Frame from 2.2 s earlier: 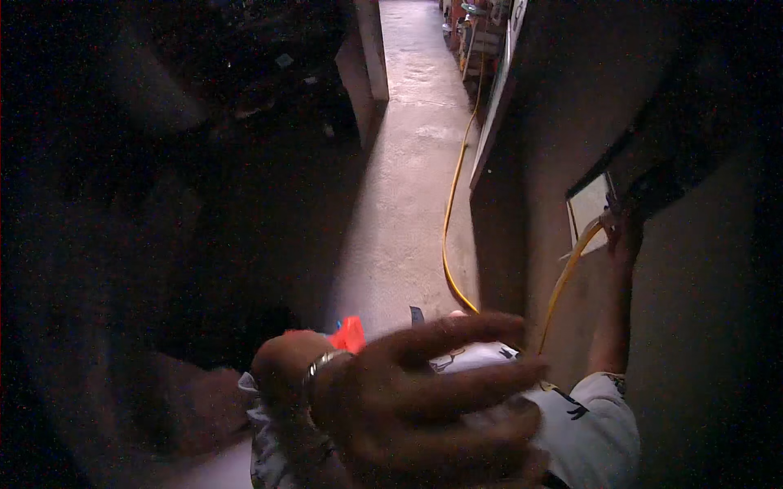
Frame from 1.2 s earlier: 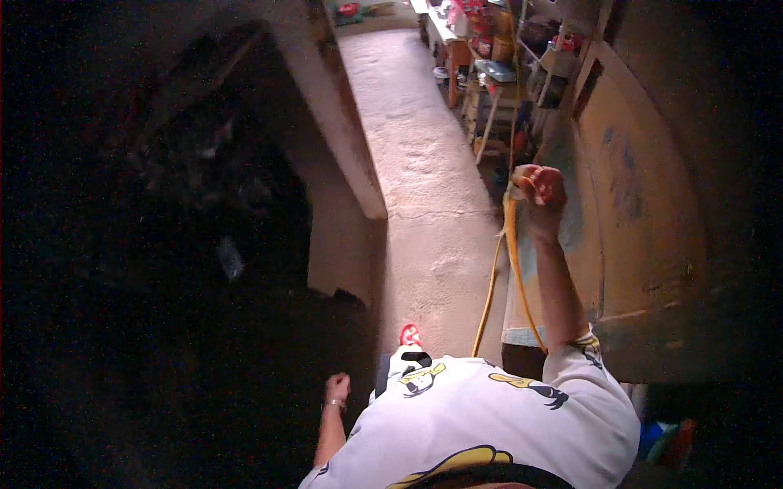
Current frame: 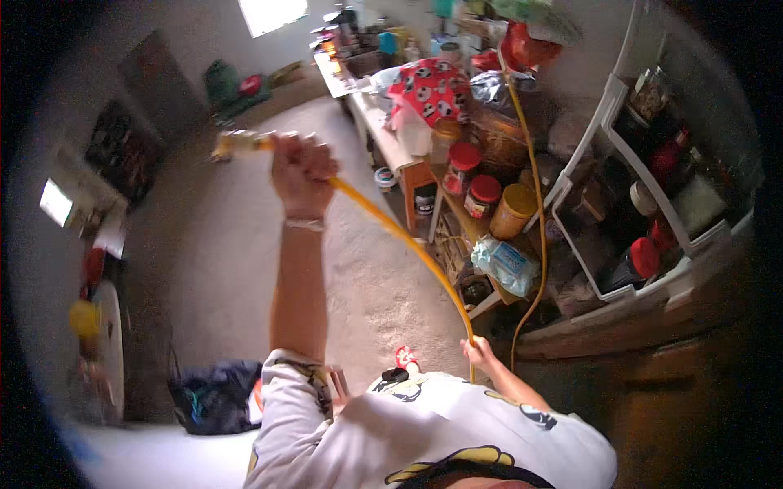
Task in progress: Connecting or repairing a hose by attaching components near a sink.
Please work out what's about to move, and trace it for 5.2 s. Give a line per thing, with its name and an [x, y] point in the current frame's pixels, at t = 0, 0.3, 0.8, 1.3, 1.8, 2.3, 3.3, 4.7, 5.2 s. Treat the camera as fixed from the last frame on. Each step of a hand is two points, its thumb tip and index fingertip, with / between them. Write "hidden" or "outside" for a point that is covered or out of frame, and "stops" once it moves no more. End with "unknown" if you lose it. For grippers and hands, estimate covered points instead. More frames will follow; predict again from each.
yellow hose: [398, 230] [354, 173] [337, 119] [361, 131] [354, 129] [364, 136] [367, 98] stops
left hand: [275, 133]/[294, 157] [243, 75]/[253, 88] [267, 33]/[268, 39] [346, 39]/[346, 49] [364, 74]/[358, 82] [367, 88]/[367, 89] [367, 89]/[367, 89] [375, 94]/[373, 94] [373, 92]/[372, 94]
right hand: [462, 343]/[464, 350] [434, 268]/[440, 275] [382, 200]/[387, 208] [402, 222]/[408, 227] [446, 245]/[447, 247] [506, 220]/[510, 221] [462, 69]/[465, 70] [506, 103]/[511, 101] [504, 88]/[504, 85]

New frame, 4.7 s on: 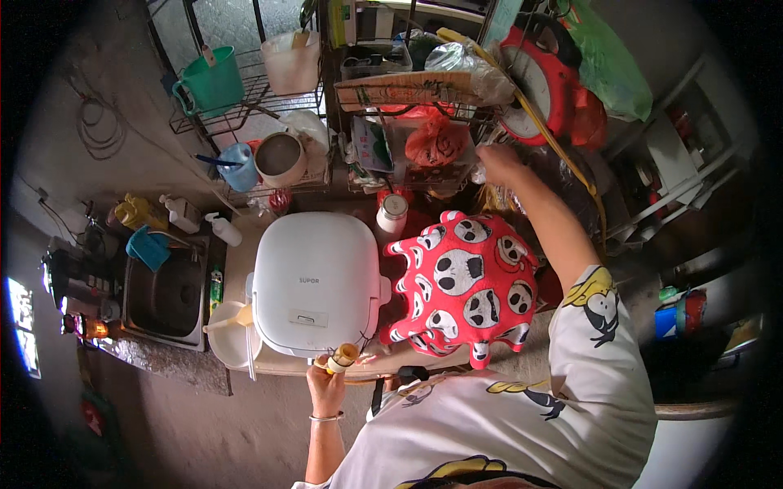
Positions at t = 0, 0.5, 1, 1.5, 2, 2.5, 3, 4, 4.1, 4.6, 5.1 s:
yellow hose: [361, 380] [374, 386] [393, 383] [379, 405] [372, 408] [361, 407] [367, 381] [370, 397] [368, 399] [326, 425] [240, 443]
white plastic bag: [480, 174] [476, 170] [473, 171] hidden hidden hidden hidden hidden hidden [481, 170] [488, 145]
left hand: [343, 359]/[342, 362] [338, 360]/[338, 362] [345, 369]/[343, 370] [353, 385]/[353, 384] [350, 393]/[350, 396] [347, 398]/[348, 403] [354, 381]/[353, 385] [351, 392]/[350, 396] [349, 392]/[348, 397] [269, 384]/[273, 389] [245, 377]/[252, 381]
right hand: [486, 172]/[483, 162] [485, 158]/[478, 153] [478, 163]/[472, 152] [477, 178]/[479, 176] [475, 179]/[476, 178] [481, 178]/[480, 176] [478, 181]/[477, 178] [482, 189]/[482, 185] [487, 184]/[487, 182] [501, 159]/[501, 159] [510, 131]/[510, 129]

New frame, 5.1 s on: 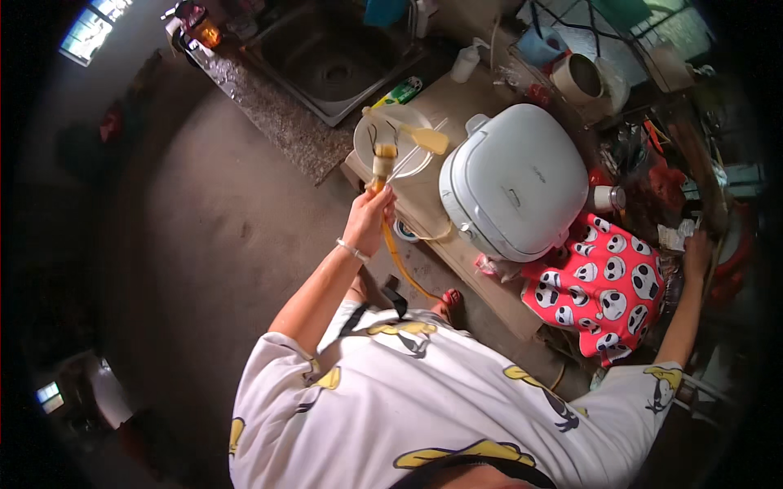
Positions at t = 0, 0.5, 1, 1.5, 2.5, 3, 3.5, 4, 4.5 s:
yellow hose: [396, 257] [310, 200] [321, 151] [340, 138] stops
white plastic bag: [674, 235] [685, 244] [656, 175] [325, 39] [274, 17] [236, 7] [254, 17] [274, 46] [264, 47]
left hand: [387, 186]/[388, 196] [288, 139]/[288, 147] [317, 105]/[315, 107] [311, 102]/[312, 105] [266, 21]/[296, 25] [252, 20]/[267, 10] [255, 19]/[283, 21] [264, 39]/[271, 43] [263, 38]/[261, 39]
right hand: [691, 245]/[691, 244] [705, 243]/[705, 239] [689, 202]/[686, 195] [343, 48]/[339, 46] [267, 22]/[270, 14] [216, 32]/[218, 17] [240, 27]/[239, 19] [281, 40]/[281, 42] [275, 53]/[274, 53]

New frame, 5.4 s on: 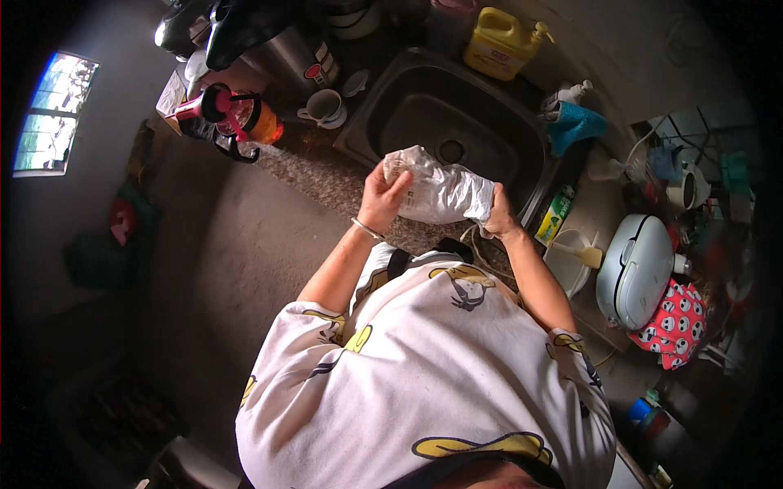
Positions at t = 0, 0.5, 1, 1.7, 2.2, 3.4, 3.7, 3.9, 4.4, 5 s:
white plastic bag: [440, 188] [360, 165] [367, 163] stops
orange and black hose connector: hidden [508, 193] [517, 177] [530, 129] [526, 125] [519, 174] stops
left hand: [407, 172]/[406, 161] [323, 162]/[320, 161] [448, 168]/[427, 135] [535, 142]/[529, 123] [533, 140]/[528, 122] [527, 199]/[523, 171] [530, 202]/[527, 176] [528, 201]/[529, 173] [524, 192]/[518, 162] [523, 194]/[521, 160]
right hand: [462, 207]/[466, 183] [510, 213]/[512, 181] [514, 196]/[517, 172] [567, 127]/[573, 109] [564, 126]/[570, 107] [527, 180]/[527, 156] [531, 187]/[533, 160] [532, 186]/[530, 165] [536, 185]/[537, 159] [543, 179]/[540, 162]

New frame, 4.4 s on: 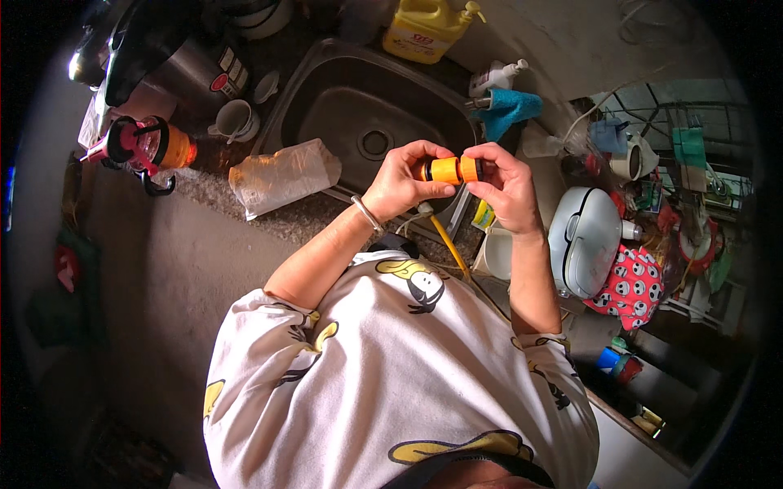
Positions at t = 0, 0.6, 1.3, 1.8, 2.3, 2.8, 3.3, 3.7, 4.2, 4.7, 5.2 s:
orange and black hose connector: [448, 170] [449, 173] [439, 164] [428, 164] [429, 166] [429, 164] [409, 156] [397, 156] [421, 140] [461, 115] [440, 136]
small orange tap adapter: hidden hidden hidden hidden hidden [455, 165] [469, 165] [477, 163] [514, 144] [517, 100] [512, 102]
left hand: [456, 193]/[447, 160] [455, 195]/[450, 158] [435, 174]/[434, 150] [419, 158]/[432, 152] [422, 160]/[434, 163] [419, 152]/[433, 160] [399, 139]/[413, 158] [385, 140]/[403, 164] [410, 130]/[427, 142] [448, 103]/[464, 113] [445, 112]/[445, 110]
right hand: [469, 183]/[468, 156] [476, 176]/[472, 157] [462, 178]/[467, 157] [449, 168]/[452, 162] [443, 166]/[453, 158] [445, 174]/[451, 155] [473, 177]/[466, 178] [477, 180]/[486, 159] [503, 146]/[511, 131] [506, 96]/[512, 89] [499, 100]/[505, 93]

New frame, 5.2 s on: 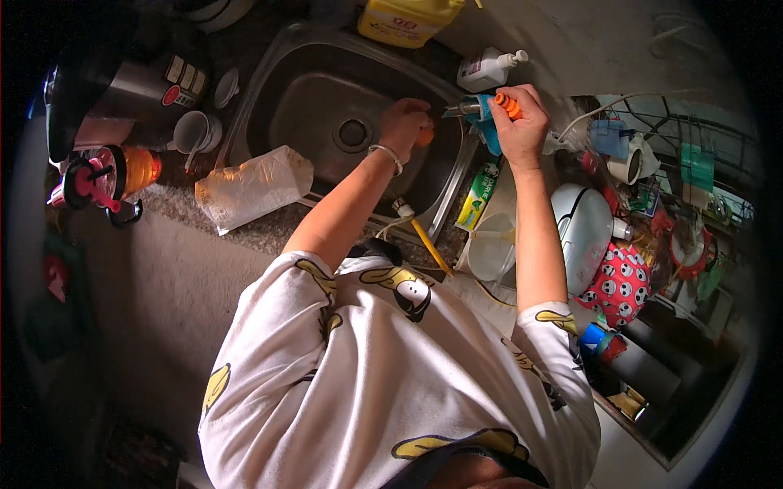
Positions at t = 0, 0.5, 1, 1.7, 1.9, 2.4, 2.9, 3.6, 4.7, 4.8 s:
orange and black hose connector: [423, 134] [441, 168] [524, 85] [522, 88] [523, 85] [522, 86] [521, 83] [522, 85] [446, 126] [447, 120]
small orange tap adapter: [509, 106] [457, 169] [546, 108] [543, 112] [544, 110] [543, 111] [542, 109] [543, 111] [466, 142] [461, 137]
left hand: [429, 108]/[429, 104] [435, 128]/[435, 125] [457, 123]/[460, 106] [463, 113]/[471, 109] [443, 101]/[459, 102] [440, 99]/[455, 107] [430, 86]/[453, 93] [432, 97]/[452, 103] [426, 134]/[440, 136] [429, 121]/[444, 122]
right hand: [494, 102]/[502, 95] [431, 177]/[443, 165] [519, 95]/[533, 101] [515, 97]/[530, 105] [517, 95]/[531, 102] [513, 96]/[529, 104] [514, 94]/[529, 104] [513, 96]/[529, 104] [441, 135]/[450, 136] [439, 131]/[447, 133]

